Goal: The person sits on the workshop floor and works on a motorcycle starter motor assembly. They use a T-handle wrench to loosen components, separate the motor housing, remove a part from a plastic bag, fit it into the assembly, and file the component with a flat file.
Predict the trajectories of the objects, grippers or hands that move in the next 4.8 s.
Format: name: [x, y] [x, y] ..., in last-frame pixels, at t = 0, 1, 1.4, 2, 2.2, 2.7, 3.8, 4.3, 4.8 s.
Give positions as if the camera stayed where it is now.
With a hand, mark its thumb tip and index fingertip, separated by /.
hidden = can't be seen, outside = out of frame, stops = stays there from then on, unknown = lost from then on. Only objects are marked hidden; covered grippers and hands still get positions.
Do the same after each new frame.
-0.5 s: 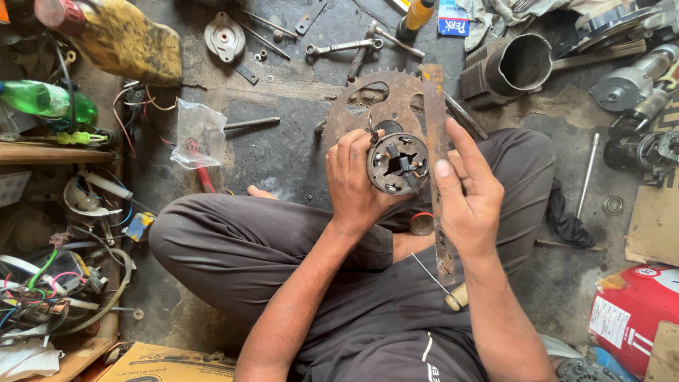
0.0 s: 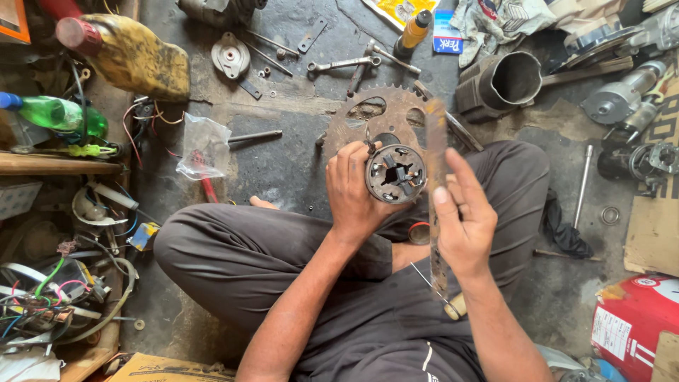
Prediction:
rusty flat metal blade: [437, 196] [449, 221] [441, 221] [434, 196] [429, 202] [423, 216] [422, 221] [427, 206] [433, 206]
right hand: [438, 189]/[449, 152] [444, 207]/[449, 168] [436, 201]/[441, 162] [434, 185]/[445, 149] [432, 188]/[449, 151] [433, 195]/[454, 162] [428, 194]/[442, 158] [429, 193]/[448, 157] [432, 195]/[448, 158]

